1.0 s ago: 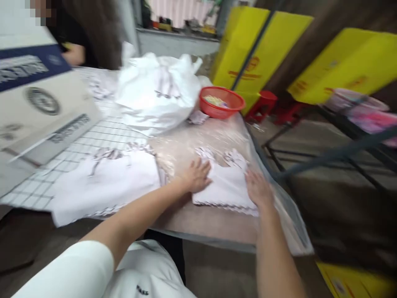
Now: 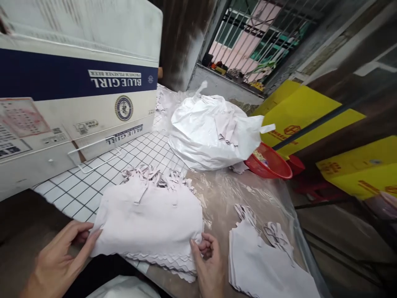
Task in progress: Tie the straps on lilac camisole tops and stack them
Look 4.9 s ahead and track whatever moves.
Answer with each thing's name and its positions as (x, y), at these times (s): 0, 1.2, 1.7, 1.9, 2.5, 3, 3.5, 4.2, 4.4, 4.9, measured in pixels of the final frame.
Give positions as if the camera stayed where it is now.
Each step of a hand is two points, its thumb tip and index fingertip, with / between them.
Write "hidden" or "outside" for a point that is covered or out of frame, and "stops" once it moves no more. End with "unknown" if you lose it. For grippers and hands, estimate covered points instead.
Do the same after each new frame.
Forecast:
lilac camisole top: (149, 219) (138, 256) outside (195, 247) (253, 208) (288, 243) (288, 250) (281, 283) (276, 283) (295, 222)
left hand: (96, 234)/(92, 229) (75, 294)/(101, 275) outside/(75, 280) (150, 210)/(153, 203) (236, 191)/(241, 191) (273, 232)/(270, 231) (276, 231)/(267, 217) (268, 293)/(250, 278) (262, 297)/(250, 289) (290, 191)/(291, 193)

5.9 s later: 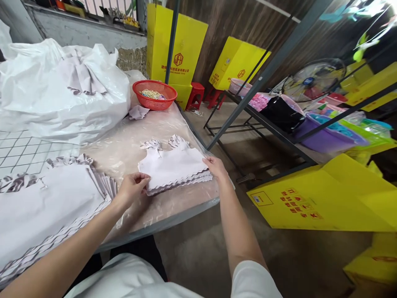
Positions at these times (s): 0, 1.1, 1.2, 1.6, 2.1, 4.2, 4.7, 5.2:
lilac camisole top: (43, 214) (43, 214) (43, 214) (43, 214) (38, 218) (24, 266) (113, 120) (156, 117)
left hand: (155, 177)/(150, 180) (172, 177)/(170, 162) (173, 178)/(170, 162) (139, 187)/(139, 179) outside unknown
right hand: (201, 157)/(206, 162) (186, 157)/(187, 152) (186, 157)/(188, 151) (180, 154)/(187, 149) (83, 190)/(93, 187) (92, 216)/(110, 218) (159, 111)/(157, 113) (185, 110)/(183, 110)

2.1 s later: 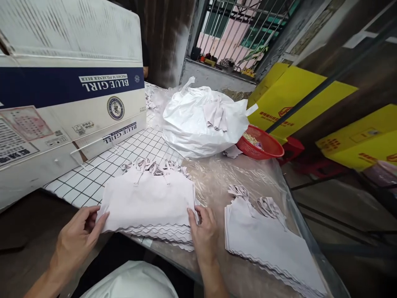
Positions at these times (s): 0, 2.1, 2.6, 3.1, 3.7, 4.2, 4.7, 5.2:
lilac camisole top: (149, 201) (152, 250) (233, 163) (267, 175) (272, 229) (269, 247) (266, 242) (266, 242)
right hand: (191, 209)/(192, 208) (217, 262)/(216, 268) (287, 179)/(283, 179) (312, 188)/(310, 186) (316, 253)/(320, 259) (315, 276)/(322, 287) (295, 249)/(297, 238) (275, 235)/(285, 230)

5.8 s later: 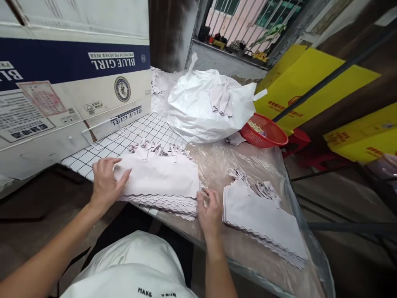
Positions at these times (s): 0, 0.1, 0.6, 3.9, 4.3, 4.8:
lilac camisole top: (158, 175) (156, 176) (156, 177) (270, 188) (266, 217) (265, 214)
left hand: (132, 171)/(126, 163) (122, 177)/(115, 172) (114, 179)/(109, 186) (251, 170)/(259, 169) (250, 217)/(245, 213) (247, 211)/(242, 208)
right hand: (201, 193)/(202, 190) (193, 188)/(195, 186) (193, 188)/(192, 188) (319, 202)/(321, 206) (311, 235)/(316, 246) (307, 236)/(315, 248)

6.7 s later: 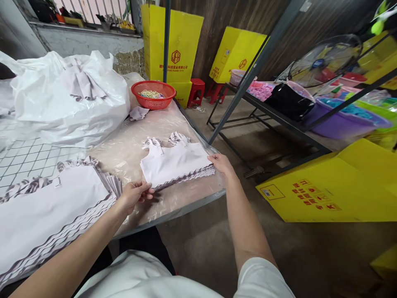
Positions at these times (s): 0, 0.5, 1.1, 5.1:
lilac camisole top: (47, 214) (47, 214) (47, 214) (172, 141)
left hand: (157, 183)/(149, 188) (165, 171)/(159, 158) (180, 178)/(171, 154) (144, 145)/(142, 147)
right hand: (207, 157)/(210, 161) (195, 147)/(198, 140) (175, 152)/(177, 146) (197, 134)/(202, 136)

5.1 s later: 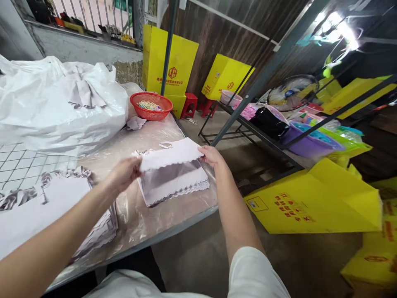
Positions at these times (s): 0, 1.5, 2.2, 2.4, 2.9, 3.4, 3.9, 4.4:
lilac camisole top: (171, 155) (175, 175) stops
lilac camisole top: (40, 217) (40, 217) (40, 217) (40, 217) (40, 217) (43, 231) (44, 251) (54, 255)
left hand: (144, 159)/(142, 161) (147, 154)/(152, 150) (173, 167)/(174, 159) (174, 173)/(174, 163) (112, 193)/(119, 182) outside outside outside
right hand: (194, 149)/(199, 151) (155, 192)/(154, 177) (185, 163)/(188, 157) (185, 165)/(189, 159) (169, 171)/(175, 166) (80, 203)/(93, 203) (80, 215)/(102, 217) (86, 233)/(102, 238)

